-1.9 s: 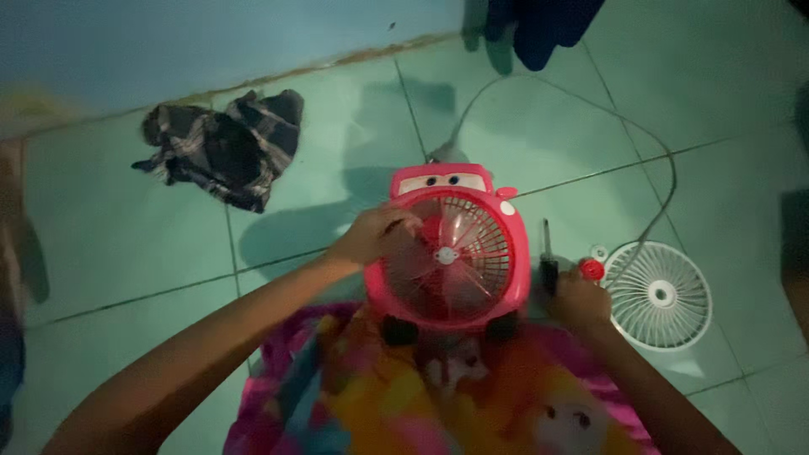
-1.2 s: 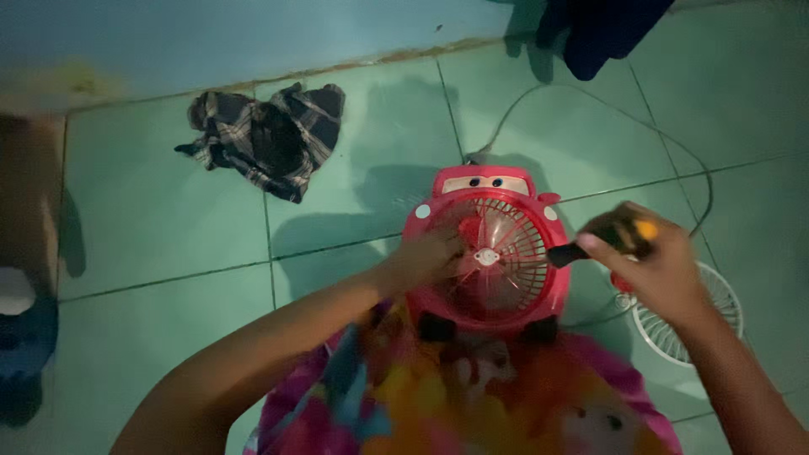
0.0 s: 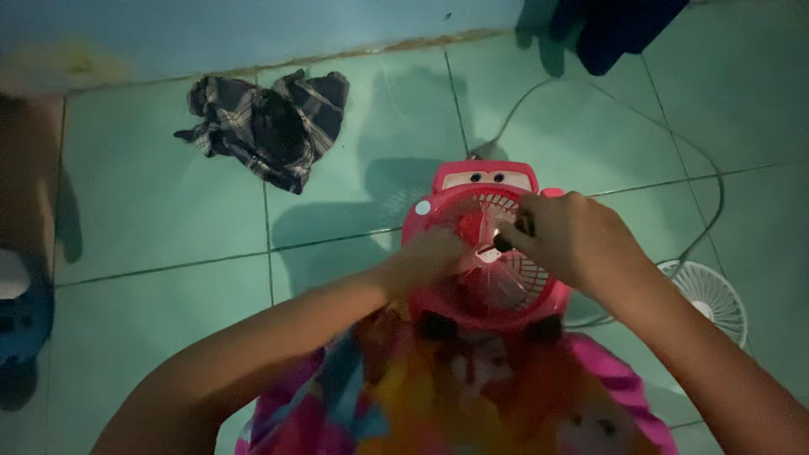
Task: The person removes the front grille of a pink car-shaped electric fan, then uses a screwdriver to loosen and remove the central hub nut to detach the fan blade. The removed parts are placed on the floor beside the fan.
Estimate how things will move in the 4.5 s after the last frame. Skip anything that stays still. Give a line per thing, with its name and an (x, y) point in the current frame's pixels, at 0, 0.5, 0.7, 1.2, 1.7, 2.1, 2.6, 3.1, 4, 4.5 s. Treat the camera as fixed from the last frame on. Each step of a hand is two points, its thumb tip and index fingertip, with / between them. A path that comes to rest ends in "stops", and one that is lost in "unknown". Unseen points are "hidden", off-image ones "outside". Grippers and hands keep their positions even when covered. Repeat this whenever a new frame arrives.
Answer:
black and yellow screwdriver: (513, 234) (506, 231) (505, 230) (501, 237) (500, 236) (499, 234) (504, 236) (503, 256) (514, 242) (488, 240)
left hand: (459, 266)/(453, 263) (463, 269)/(471, 254) (461, 278)/(462, 269) (466, 270)/(459, 267) (462, 265)/(471, 249) (440, 239)/(418, 244) (428, 255)/(408, 206) (426, 250)/(403, 199) (451, 211)/(444, 194) (473, 211)/(481, 187)
right hand: (506, 228)/(533, 234) (497, 246)/(504, 223) (507, 235)/(513, 221) (521, 227)/(506, 205) (492, 251)/(485, 227) (489, 255)/(487, 222) (515, 237)/(503, 219) (473, 258)/(499, 221) (516, 229)/(512, 231) (482, 253)/(503, 226)

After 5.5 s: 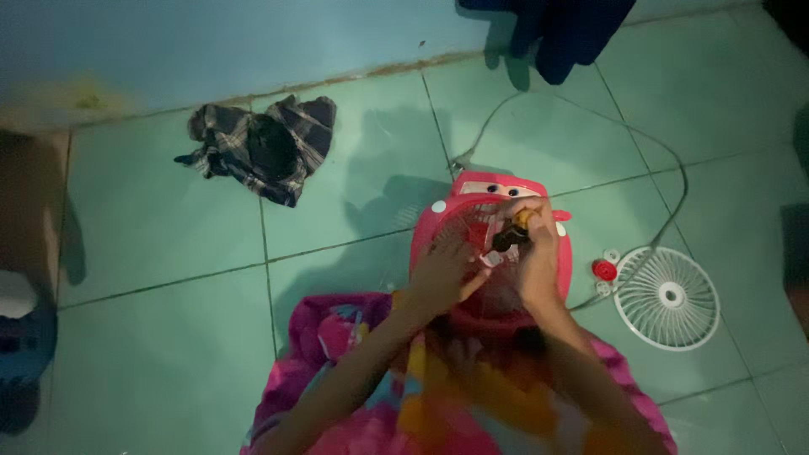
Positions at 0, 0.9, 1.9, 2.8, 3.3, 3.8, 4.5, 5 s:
pink car-shaped electric fan: (490, 257) (487, 255) (493, 263) (491, 261) (492, 255) (496, 266) (499, 272) (498, 263)
black and yellow screwdriver: (513, 233) (517, 239) (503, 248) (517, 246) (521, 238) (516, 241) (508, 232) (517, 233)
left hand: (486, 270)/(473, 249) (473, 274)/(476, 258) (469, 280)/(471, 245) (466, 278)/(459, 240) (480, 281)/(462, 231) (499, 261)/(491, 194) (467, 286)/(488, 230) (477, 284)/(479, 235)
right hand: (524, 214)/(513, 212) (503, 237)/(511, 217) (515, 251)/(508, 233) (521, 253)/(525, 230) (515, 228)/(527, 216) (525, 214)/(514, 213) (501, 240)/(507, 213) (518, 240)/(517, 210)

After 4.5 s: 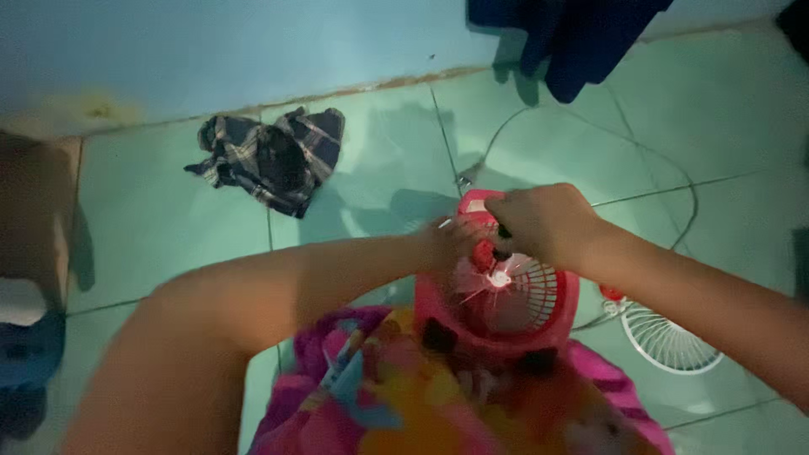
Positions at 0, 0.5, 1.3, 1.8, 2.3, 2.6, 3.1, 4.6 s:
left hand: (465, 293)/(486, 235) (474, 291)/(477, 241) (474, 292)/(476, 243) (472, 292)/(474, 241) (474, 289)/(473, 241) (475, 291)/(473, 240) (478, 292)/(479, 239) (473, 293)/(466, 232)
right hand: (496, 249)/(502, 220) (513, 250)/(512, 218) (497, 267)/(486, 217) (493, 259)/(479, 203) (500, 262)/(488, 211) (496, 249)/(480, 209) (498, 251)/(504, 215) (503, 234)/(521, 215)

